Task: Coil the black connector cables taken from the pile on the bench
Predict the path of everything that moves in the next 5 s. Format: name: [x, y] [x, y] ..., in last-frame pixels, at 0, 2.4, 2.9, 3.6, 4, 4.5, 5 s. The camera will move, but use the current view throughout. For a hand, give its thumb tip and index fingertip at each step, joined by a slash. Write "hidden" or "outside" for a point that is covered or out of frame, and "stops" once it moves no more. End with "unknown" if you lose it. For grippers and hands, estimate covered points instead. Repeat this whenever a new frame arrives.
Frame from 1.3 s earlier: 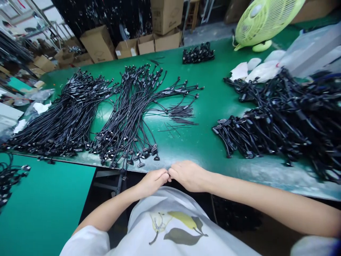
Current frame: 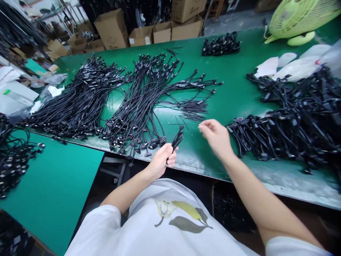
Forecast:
black connector cable: [175, 143] [171, 151] [176, 140] [188, 145] [188, 145] [189, 150] [183, 143]
left hand: [175, 145]/[177, 149] [170, 143]/[172, 152] [175, 149]/[179, 144] [188, 151]/[189, 159] [189, 149]/[188, 147] [189, 148]/[193, 143] [184, 139]/[187, 140]

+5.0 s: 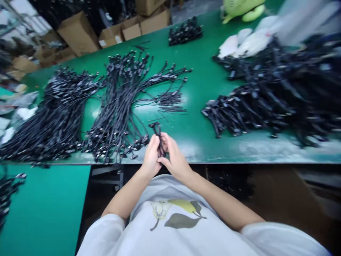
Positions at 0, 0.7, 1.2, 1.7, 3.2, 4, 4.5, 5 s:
black connector cable: [159, 140] [163, 154] [161, 154] [168, 149] hidden hidden hidden hidden
black connector cable: hidden hidden hidden hidden [111, 110] [77, 107] [110, 82] [133, 129]
left hand: [159, 135]/[163, 136] [162, 144]/[165, 146] [159, 144]/[163, 147] [164, 145]/[167, 145] [110, 121]/[112, 121] [66, 148]/[72, 153] [103, 147]/[103, 149] [106, 138]/[104, 143]
right hand: [155, 158]/[161, 134] [169, 161]/[163, 158] [166, 161]/[159, 156] [174, 153]/[168, 154] [167, 113]/[169, 113] unknown

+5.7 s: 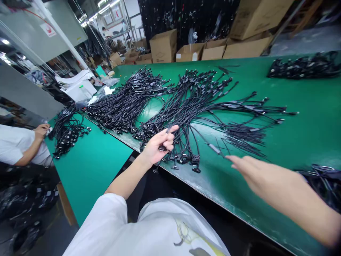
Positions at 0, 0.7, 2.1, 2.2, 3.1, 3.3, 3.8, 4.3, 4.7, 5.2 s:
black connector cable: [196, 133] [200, 161] [203, 169] [200, 162] [213, 171] [200, 179] [204, 185] [203, 175] [196, 171] [205, 173]
left hand: [170, 133]/[177, 127] [193, 152]/[196, 165] [206, 169]/[197, 179] [202, 163]/[195, 174] [207, 173]/[212, 177] [209, 182]/[200, 187] [205, 186]/[205, 192] [198, 161]/[208, 171] [199, 156]/[212, 171] [206, 168]/[213, 163]
right hand: [238, 169]/[226, 162] [210, 149]/[211, 158] [251, 157]/[237, 158] [263, 156]/[259, 154] [213, 178]/[208, 176] [209, 188]/[204, 184] [213, 186]/[215, 190] [201, 165]/[208, 176] [195, 175]/[200, 186] [207, 166]/[210, 177]

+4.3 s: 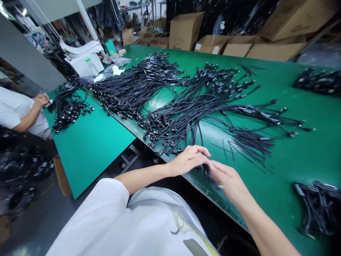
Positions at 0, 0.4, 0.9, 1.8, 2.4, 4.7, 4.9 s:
black connector cable: [208, 171] [201, 167] [210, 170] outside hidden hidden hidden
black connector cable: hidden hidden hidden hidden hidden [181, 116] [214, 148]
left hand: [206, 158]/[213, 169] [210, 152]/[217, 169] [212, 166]/[219, 162] [195, 147]/[195, 139] [179, 134]/[179, 131] [183, 126]/[182, 131] [209, 159]/[213, 159]
right hand: [208, 162]/[210, 173] [200, 170]/[201, 181] [214, 164]/[213, 175] outside outside [250, 168]/[246, 169] [229, 165]/[227, 166]

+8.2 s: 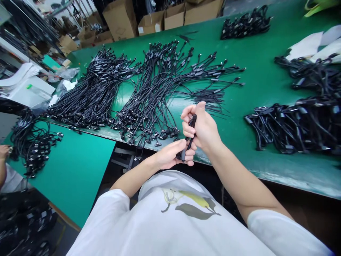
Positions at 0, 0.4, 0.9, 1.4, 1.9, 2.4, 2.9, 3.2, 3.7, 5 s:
black connector cable: [188, 139] [188, 140] [196, 140] [184, 138] [182, 133] [187, 133] [180, 137] [179, 149] [193, 124] [193, 131]
thin black twist tie: hidden hidden hidden hidden [221, 110] [214, 116] hidden hidden hidden [193, 136]
left hand: [189, 139]/[194, 149] [189, 135]/[194, 149] [196, 138]/[193, 148] [187, 137]/[186, 145] [185, 133]/[184, 142] [188, 134]/[195, 133] [185, 138]/[190, 140] [189, 146]/[182, 151] [196, 132]/[193, 133] [196, 140]/[193, 136]
right hand: [205, 97]/[184, 115] [201, 93]/[187, 117] [200, 124]/[192, 134] [206, 121]/[205, 122] [225, 110]/[226, 110] [214, 120]/[214, 121] [189, 141]/[185, 140] [185, 150]/[188, 149] [185, 130]/[188, 130] [197, 130]/[200, 140]

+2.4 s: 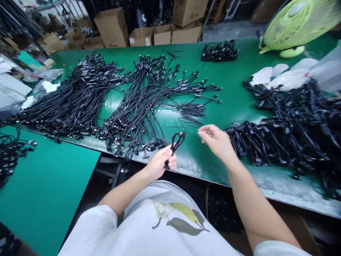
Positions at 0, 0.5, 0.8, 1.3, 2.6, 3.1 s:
black connector cable: [174, 147] [167, 150] [166, 163] [180, 137] [180, 145] [189, 162]
thin black twist tie: [198, 129] hidden hidden hidden [179, 150] hidden
left hand: [175, 149]/[181, 147] [172, 151]/[176, 153] [176, 159]/[169, 164] [182, 146]/[179, 146] [182, 155]/[180, 149] [185, 156]/[189, 169]
right hand: [198, 134]/[198, 134] [175, 156]/[172, 154] [172, 164]/[175, 162] [172, 143]/[175, 143] [183, 145]/[185, 154] [203, 128]/[194, 137]

